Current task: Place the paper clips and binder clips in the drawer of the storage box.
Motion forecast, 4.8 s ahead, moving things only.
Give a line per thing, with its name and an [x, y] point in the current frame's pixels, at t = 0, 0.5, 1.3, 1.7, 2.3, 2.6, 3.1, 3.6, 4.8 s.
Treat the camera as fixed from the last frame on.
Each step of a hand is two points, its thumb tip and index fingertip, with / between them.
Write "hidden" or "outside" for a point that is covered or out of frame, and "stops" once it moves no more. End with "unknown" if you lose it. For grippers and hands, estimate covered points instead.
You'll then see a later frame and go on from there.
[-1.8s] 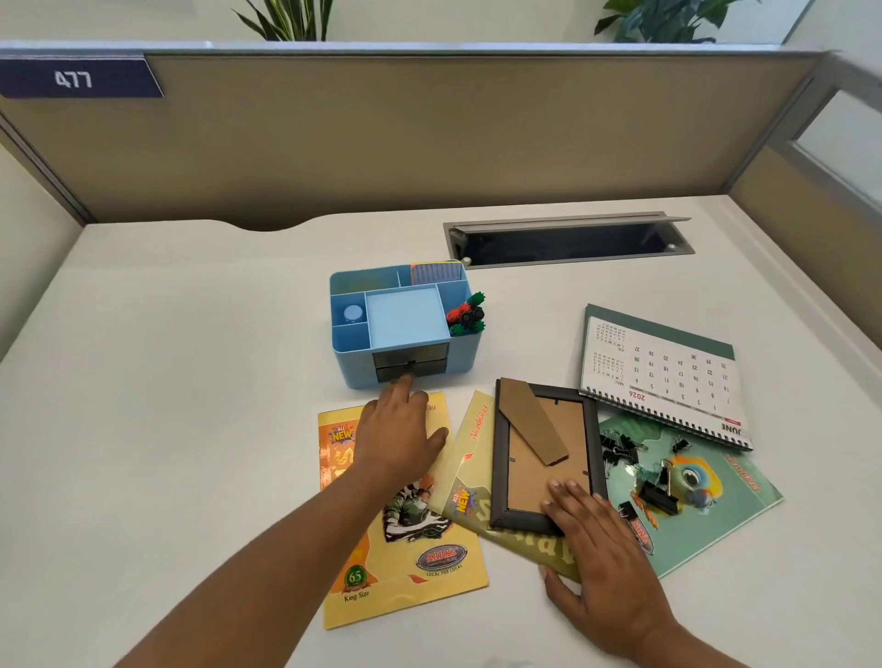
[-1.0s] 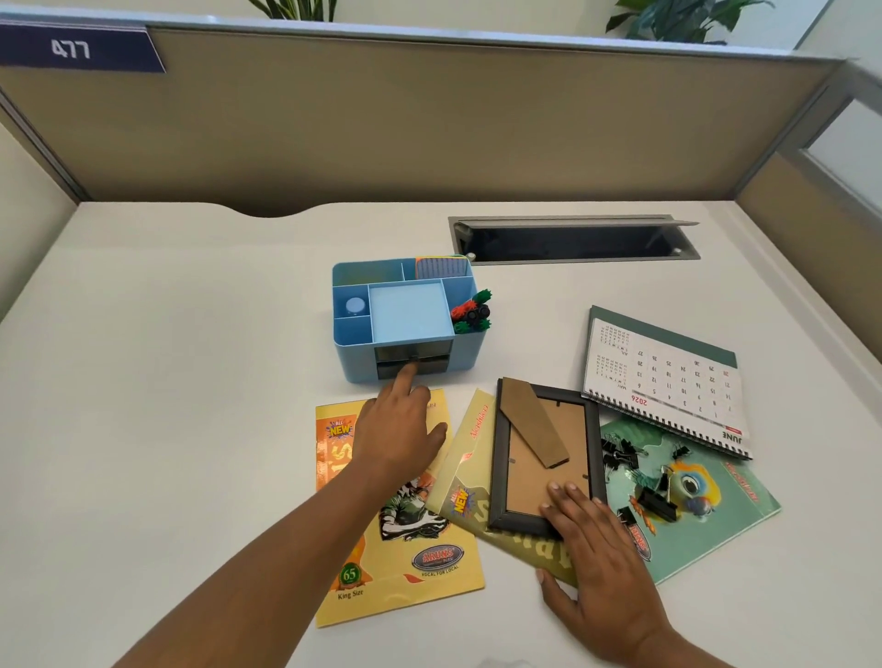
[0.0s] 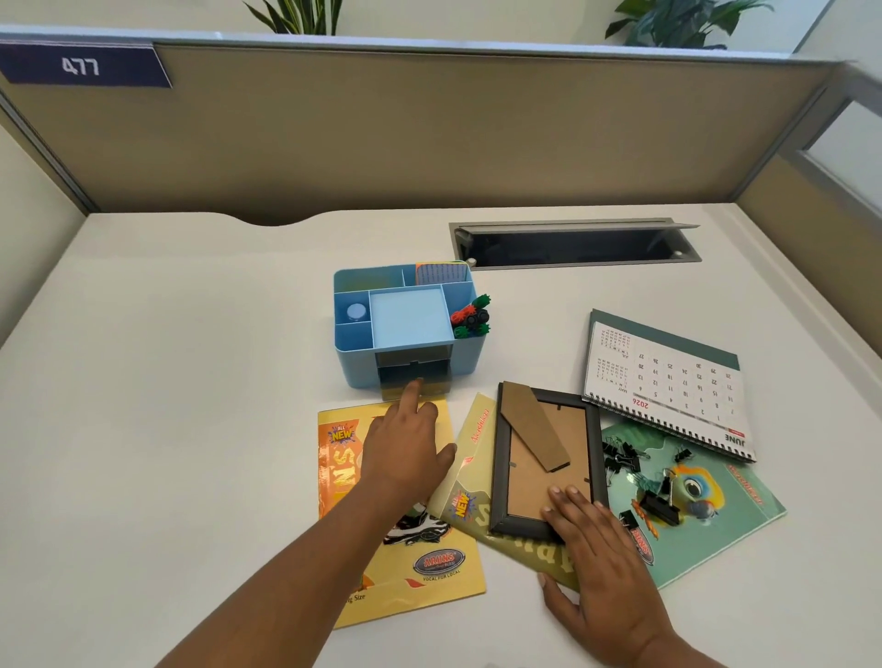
small black binder clip: [628, 519] [628, 519] [628, 519] [628, 519] [628, 519] [628, 519] [628, 519] [642, 542] [557, 484]
small black binder clip: hidden hidden hidden hidden [638, 552] [638, 552] [651, 552] [664, 552] [610, 548]
left hand: [456, 438]/[436, 409] [462, 451]/[441, 431] [494, 494]/[484, 464] [535, 532]/[526, 503] [639, 551]/[621, 519] [619, 567]/[617, 533] [642, 552]/[627, 526] [666, 538]/[645, 521] [578, 485]/[564, 485]
right hand: [542, 573]/[544, 507] [541, 574]/[544, 506] [542, 575]/[544, 507] [547, 583]/[544, 507] [645, 521]/[632, 490] [646, 544]/[622, 510] [651, 561]/[622, 521] [664, 554]/[656, 553] [613, 568]/[606, 552]

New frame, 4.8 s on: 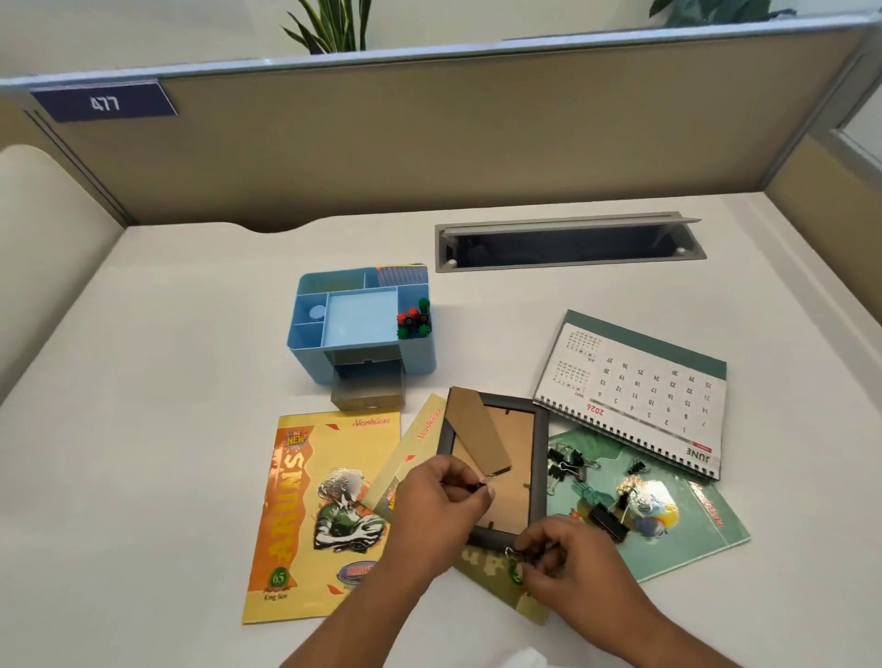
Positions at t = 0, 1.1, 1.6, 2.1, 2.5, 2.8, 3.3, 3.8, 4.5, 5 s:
small black binder clip: [477, 486] [346, 391] [357, 457] hidden hidden hidden hidden hidden [354, 390] [361, 382]
small black binder clip: [525, 555] [388, 383] [389, 386] stops
left hand: [493, 488]/[478, 487] [354, 383]/[351, 379] [359, 390]/[361, 388] [365, 446]/[371, 444] [376, 461]/[376, 457] [367, 460]/[366, 451] [363, 447]/[363, 436] [355, 462]/[363, 436] [352, 392]/[348, 379] [395, 483]/[391, 470]
right hand: [522, 575]/[513, 558] [379, 387]/[384, 381] [381, 382]/[385, 378] [385, 388]/[386, 386] [415, 426]/[417, 420] [428, 444]/[428, 438] [428, 456]/[428, 450] [423, 481]/[429, 460] [423, 480]/[427, 459] [496, 469]/[491, 457]

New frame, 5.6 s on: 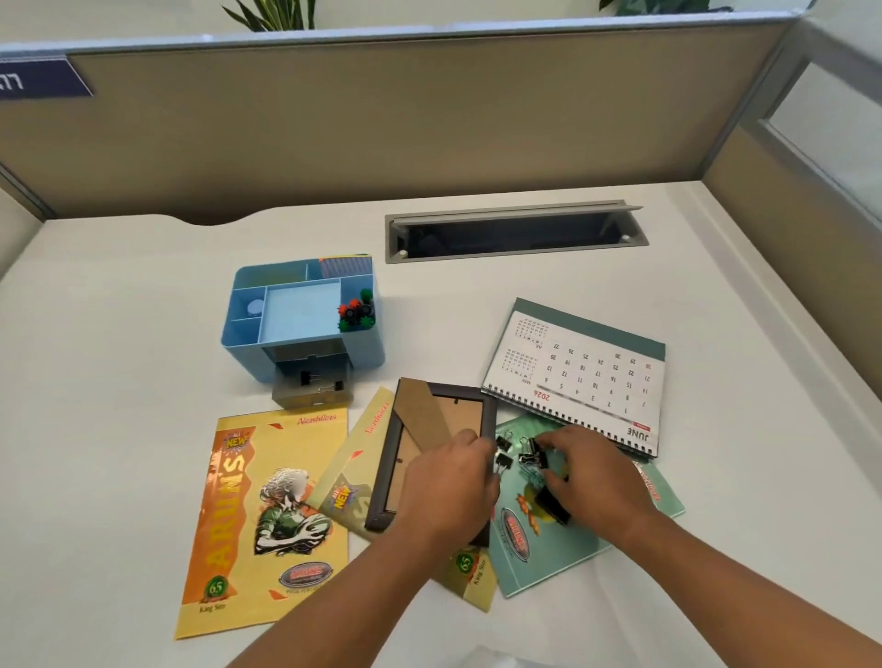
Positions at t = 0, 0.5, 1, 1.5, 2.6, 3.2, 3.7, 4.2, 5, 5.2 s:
small black binder clip: [502, 443] [506, 443] [513, 459] [520, 475] [387, 453] [280, 375] [283, 374] [284, 377] hidden hidden
small black binder clip: [537, 452] [553, 446] [557, 450] [539, 442] [492, 397] [334, 368] [322, 377] hidden hidden hidden
left hand: [504, 458]/[497, 447] [502, 470]/[501, 467] [520, 474]/[518, 463] [520, 470]/[521, 455] [397, 466]/[392, 445] [285, 377]/[281, 376] [282, 368]/[280, 374] [320, 409]/[320, 411] [495, 447]/[491, 438] [507, 444]/[501, 434]
right hand: [540, 469]/[535, 435] [569, 450]/[545, 433] [555, 453]/[551, 439] [530, 443]/[530, 432] [483, 405]/[494, 402] [326, 373]/[338, 367] [320, 372]/[326, 363] [382, 391]/[379, 387] [543, 437]/[537, 429] [530, 446]/[527, 425]

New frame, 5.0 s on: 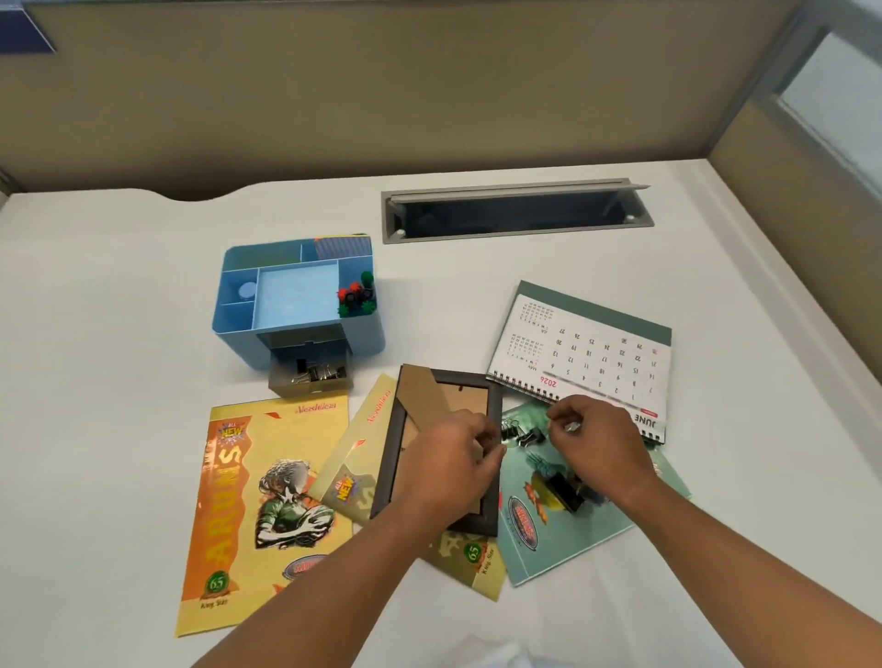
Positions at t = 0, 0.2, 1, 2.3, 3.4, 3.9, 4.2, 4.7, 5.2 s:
small black binder clip: [509, 432] [509, 432] [514, 433] [291, 363] hidden hidden hidden hidden hidden
small black binder clip: [536, 435] [536, 435] [564, 423] [333, 357] hidden hidden hidden hidden hidden
left hand: [504, 437]/[500, 427] [516, 434]/[509, 423] [528, 427]/[522, 426] [289, 358]/[289, 347] [429, 457]/[430, 434] [549, 471]/[539, 446] [541, 441]/[528, 417] [544, 433]/[537, 427] [543, 439]/[541, 428]
right hand: [551, 426]/[545, 417] [538, 435]/[535, 414] [558, 426]/[559, 413] [321, 363]/[330, 346] [482, 418]/[477, 409] [567, 428]/[544, 411] [595, 430]/[578, 423] [601, 453]/[582, 431] [603, 454]/[587, 441]

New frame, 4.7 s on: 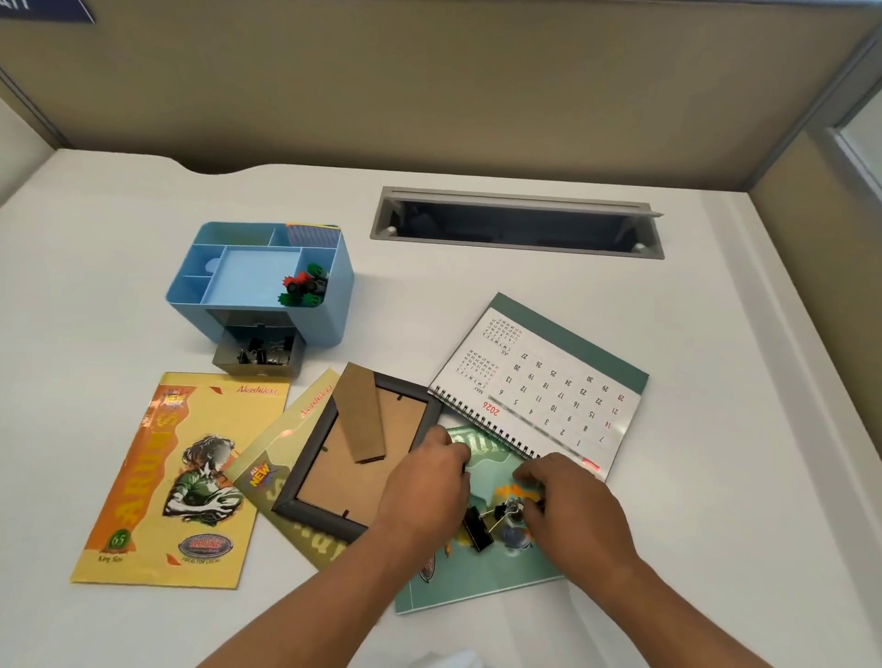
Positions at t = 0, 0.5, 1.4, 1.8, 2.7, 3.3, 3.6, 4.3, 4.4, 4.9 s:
small black binder clip: [466, 468] [470, 474] [478, 486] [485, 484] [385, 452] [265, 381] [235, 341] hidden hidden hidden
small black binder clip: hidden hidden [533, 500] [537, 498] [427, 467] [238, 377] [220, 332] hidden hidden hidden
left hand: [470, 462]/[467, 454] [464, 468]/[465, 456] [484, 472]/[487, 445] [476, 478]/[482, 469] [390, 452]/[387, 443] [268, 386]/[255, 387] [241, 351]/[232, 349] [255, 380]/[255, 369] [270, 395]/[270, 381] [369, 450]/[372, 431]
right hand: [526, 496]/[513, 468] [528, 498]/[516, 480] [530, 506]/[519, 483] [532, 503]/[525, 495] [457, 479]/[441, 472] [292, 390]/[272, 382] [266, 342]/[258, 336] [294, 383]/[284, 378] [304, 396]/[296, 393] [429, 442]/[418, 433]

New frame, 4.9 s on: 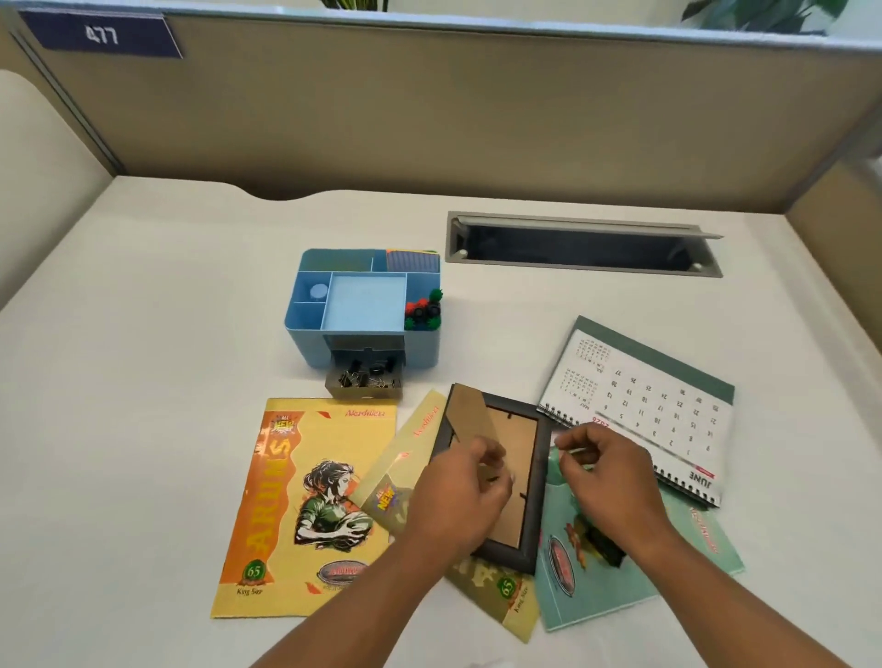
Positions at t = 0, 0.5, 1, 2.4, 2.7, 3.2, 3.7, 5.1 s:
large black binder clip: [602, 544] [602, 544] [600, 540] [510, 475] [476, 477] [413, 461] [359, 382] [365, 369]
small black binder clip: hidden hidden hidden [596, 511] [580, 495] [453, 456] [384, 386] [365, 362]
left hand: [513, 467]/[507, 449] [572, 504]/[569, 475] [577, 496]/[574, 475] [502, 457]/[503, 457] [465, 459]/[459, 459] [395, 446]/[389, 450] [340, 370]/[342, 379] [374, 397]/[372, 377]
right hand: [562, 457]/[555, 449] [597, 511]/[605, 468] [579, 545]/[591, 500] [580, 521]/[587, 505] [580, 508]/[579, 500] [445, 471]/[445, 460] [388, 386]/[398, 383] [368, 368]/[366, 358]

